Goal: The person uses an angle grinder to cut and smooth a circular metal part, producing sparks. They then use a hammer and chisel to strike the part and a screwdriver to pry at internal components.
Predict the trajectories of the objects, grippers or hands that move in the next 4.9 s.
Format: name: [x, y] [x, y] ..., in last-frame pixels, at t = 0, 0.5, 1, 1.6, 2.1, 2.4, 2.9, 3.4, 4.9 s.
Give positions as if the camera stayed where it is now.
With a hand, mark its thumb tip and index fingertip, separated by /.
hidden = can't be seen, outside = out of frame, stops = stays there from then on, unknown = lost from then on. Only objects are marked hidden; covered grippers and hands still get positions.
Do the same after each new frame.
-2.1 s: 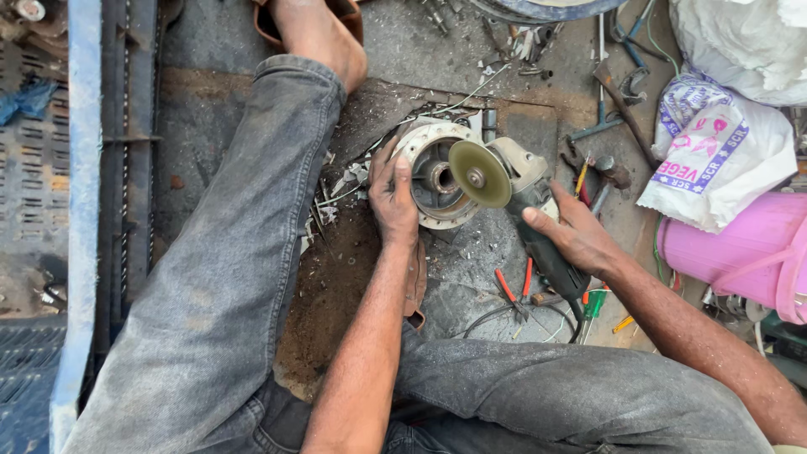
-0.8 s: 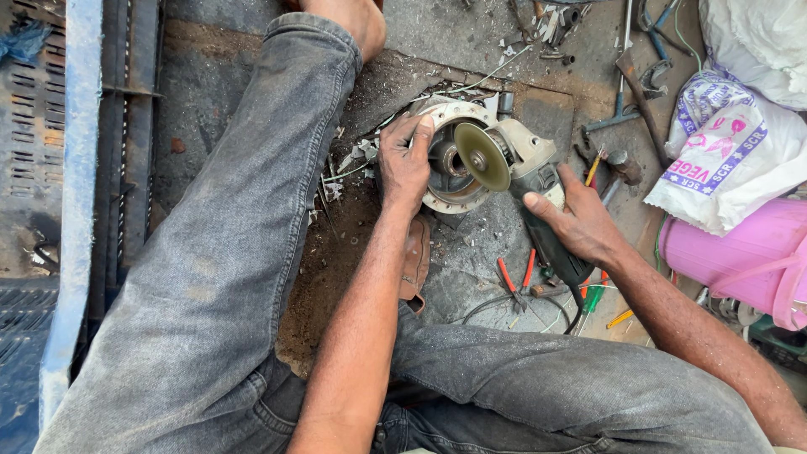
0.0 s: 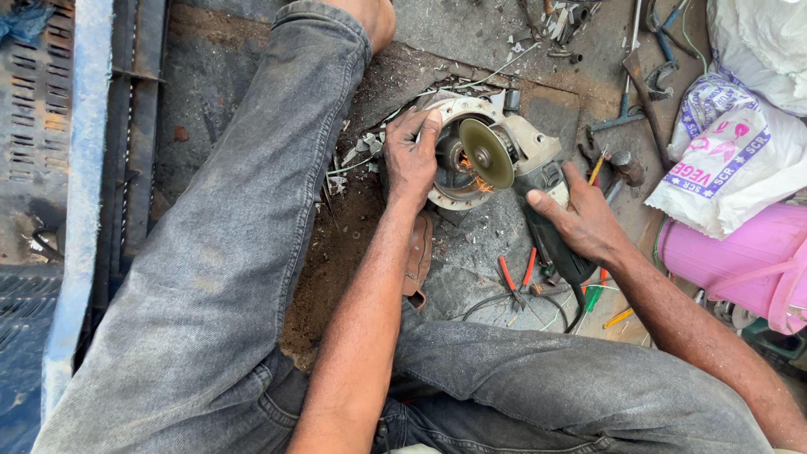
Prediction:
angle grinder: [536, 183] [538, 180] [541, 180] [545, 176] [547, 175] [548, 176] stops
circular metal wheel hub: [462, 154] [463, 153] [466, 152] [469, 152] [472, 151] stops
left hand: [434, 119]/[430, 116] [439, 117]/[435, 115] [443, 117]/[438, 113] [446, 115]/[440, 111] [449, 116]/[440, 111] [451, 116]/[443, 108] [452, 118]/[446, 112] stops
right hand: [530, 195]/[550, 178] [533, 195]/[553, 179] [535, 194]/[556, 176] [538, 193]/[556, 169] [540, 191]/[562, 165] stops

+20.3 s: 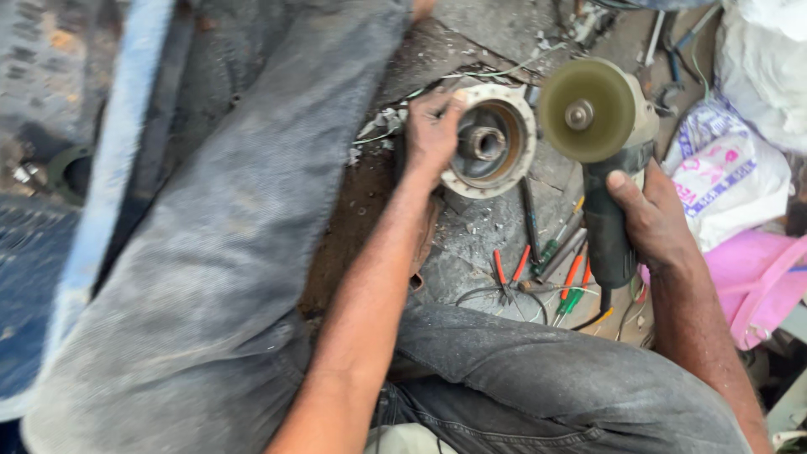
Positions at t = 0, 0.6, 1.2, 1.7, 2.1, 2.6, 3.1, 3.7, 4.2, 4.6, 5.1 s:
angle grinder: [613, 168] [598, 173] [600, 174] [580, 176] [572, 183] [562, 200] [563, 199] [563, 198] stops
circular metal wheel hub: [485, 140] [464, 137] [465, 139] [465, 140] [474, 141] [478, 145] [480, 144] [482, 144] stops
left hand: [466, 96]/[464, 88] [436, 89]/[440, 92] [440, 88]/[445, 95] [436, 84]/[440, 103] [448, 101]/[448, 95] [458, 109]/[455, 104] [465, 108]/[462, 103] [470, 105]/[467, 100] stops
right hand: [611, 173]/[603, 158] [605, 181]/[596, 166] [607, 184]/[593, 162] [585, 187]/[585, 157] [575, 192]/[575, 166] [559, 209]/[569, 185] [560, 208]/[573, 198] [559, 207]/[574, 201] [562, 207]/[578, 202] [563, 206]/[577, 196] [564, 204]/[577, 190]

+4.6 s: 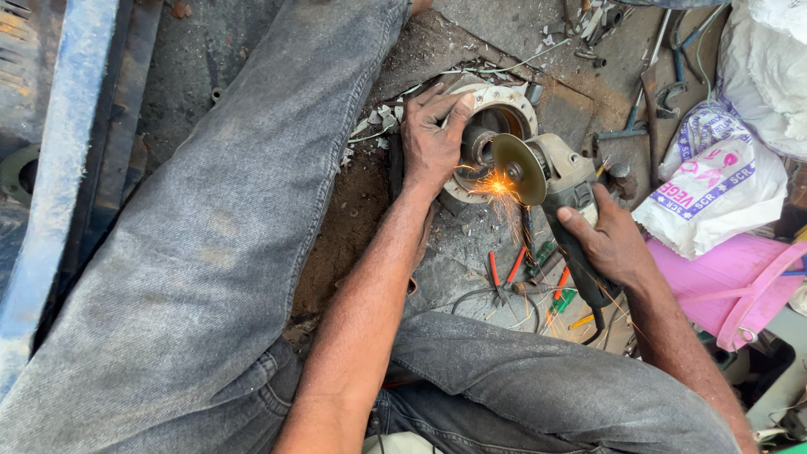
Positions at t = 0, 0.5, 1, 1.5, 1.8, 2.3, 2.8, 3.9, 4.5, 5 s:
angle grinder: [565, 199] [567, 198] [570, 194] [570, 194] [571, 194] [572, 193] [574, 194] [574, 186] stops
left hand: [473, 102]/[467, 98] [473, 103]/[467, 96] [479, 99]/[476, 94] [479, 100]/[476, 94] [481, 100]/[477, 94] [482, 100]/[479, 97] [482, 99]/[480, 95] [485, 97]/[481, 92] stops
right hand: [562, 210]/[576, 199] [563, 208]/[576, 193] [565, 206]/[577, 190] [562, 209]/[579, 190] [564, 207]/[582, 187] [566, 206]/[583, 188] [568, 206]/[582, 187] [566, 202]/[603, 178] [566, 201]/[611, 175] [572, 199]/[610, 178]

